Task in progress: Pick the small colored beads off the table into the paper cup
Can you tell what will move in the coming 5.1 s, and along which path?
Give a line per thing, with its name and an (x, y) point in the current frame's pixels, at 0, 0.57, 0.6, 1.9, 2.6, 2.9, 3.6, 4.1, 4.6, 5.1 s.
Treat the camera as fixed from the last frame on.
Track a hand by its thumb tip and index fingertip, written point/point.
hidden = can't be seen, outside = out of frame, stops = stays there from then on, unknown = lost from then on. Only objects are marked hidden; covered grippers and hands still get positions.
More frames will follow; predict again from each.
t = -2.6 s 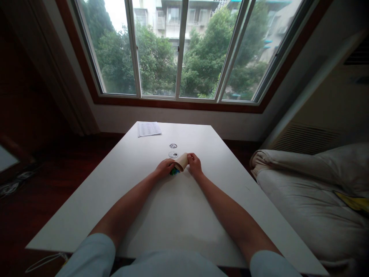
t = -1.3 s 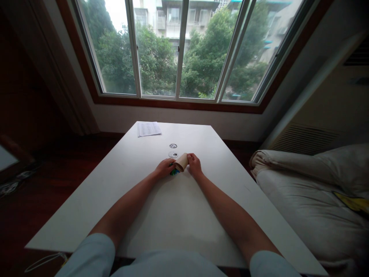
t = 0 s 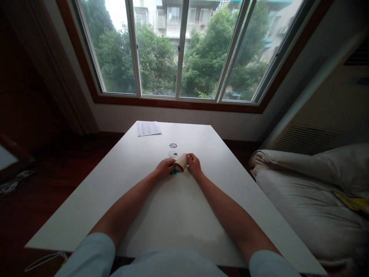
brown paper cup: (181, 162) (181, 162) (181, 162) (181, 160) (175, 155) stops
left hand: (176, 166)/(178, 163) (176, 165)/(178, 163) (176, 165)/(178, 163) (173, 161)/(174, 164) (168, 154)/(170, 159) stops
right hand: (188, 155)/(186, 158) (188, 155)/(186, 158) (188, 155)/(186, 158) (190, 154)/(187, 157) (182, 159)/(183, 152) (181, 159)/(185, 148) (180, 159)/(181, 152) (181, 159)/(181, 152) (181, 159)/(180, 153) (184, 156)/(181, 154)

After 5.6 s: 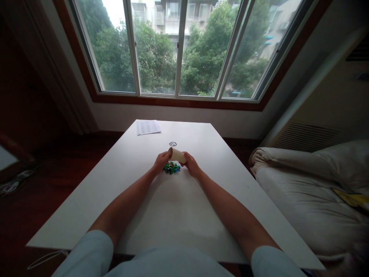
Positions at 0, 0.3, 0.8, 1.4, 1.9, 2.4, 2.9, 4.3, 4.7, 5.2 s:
brown paper cup: (178, 155) (177, 159) (176, 158) (174, 154) (174, 154) (177, 152) (170, 153) stops
left hand: (172, 152)/(172, 158) (175, 159)/(176, 159) (176, 162)/(176, 158) (169, 153)/(171, 154) (172, 157)/(174, 152) (176, 158)/(175, 150) (173, 158)/(168, 146) (166, 158)/(166, 157) (164, 159)/(163, 161) (164, 159)/(164, 160)
right hand: (186, 153)/(179, 155) (185, 153)/(179, 154) (185, 153)/(181, 153) (182, 156)/(181, 150) (178, 161)/(179, 150) (178, 159)/(180, 150) (178, 162)/(176, 153) (177, 164)/(175, 163) (175, 170)/(176, 164) (175, 167)/(175, 167)

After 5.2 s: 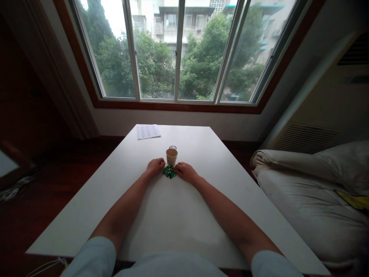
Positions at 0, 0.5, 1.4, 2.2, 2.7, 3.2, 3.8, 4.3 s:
left hand: (165, 163)/(164, 165) (165, 163)/(164, 165) (167, 172)/(166, 169) (167, 169)/(167, 169) (167, 168)/(167, 168) (165, 164)/(165, 163) (166, 160)/(167, 159) (166, 158)/(167, 156)
right hand: (175, 171)/(175, 171) (177, 166)/(176, 167) (179, 160)/(176, 154) (174, 163)/(172, 154) (186, 157)/(183, 155) (184, 158)/(182, 157) (183, 160)/(180, 161) (183, 161)/(180, 162)

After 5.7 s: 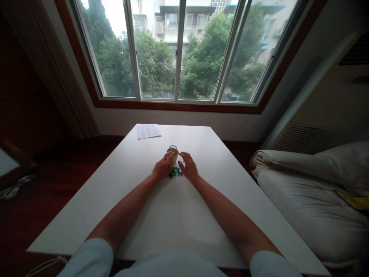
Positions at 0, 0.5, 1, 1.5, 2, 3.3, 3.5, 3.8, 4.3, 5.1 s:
left hand: (172, 166)/(175, 153) (171, 163)/(175, 154) (170, 162)/(175, 154) (173, 163)/(174, 163) (168, 157)/(169, 157) (165, 161)/(168, 161) (167, 162)/(170, 163) (168, 164)/(171, 164) (168, 164)/(171, 164) (168, 161)/(171, 162)
right hand: (180, 162)/(179, 154) (178, 165)/(174, 156) (179, 164)/(175, 156) (177, 164)/(175, 163) (181, 158)/(180, 160) (179, 152)/(180, 157) (180, 151)/(178, 151) (184, 152)/(182, 149) (180, 152)/(177, 151) (181, 162)/(178, 162)

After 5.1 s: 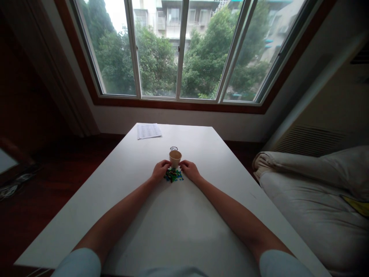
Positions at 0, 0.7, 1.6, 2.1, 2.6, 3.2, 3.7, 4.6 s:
left hand: (169, 164)/(172, 165) (170, 169)/(173, 169) (167, 169)/(167, 170) (164, 171)/(168, 170) (166, 170)/(168, 171) (167, 171)/(168, 171) (165, 171)/(169, 171) (170, 174)/(171, 172)
right hand: (182, 165)/(179, 165) (184, 168)/(181, 168) (184, 171)/(183, 171) (183, 170)/(181, 171) (185, 170)/(183, 170) (186, 159)/(182, 158) (186, 158)/(184, 151) (177, 165)/(173, 158)

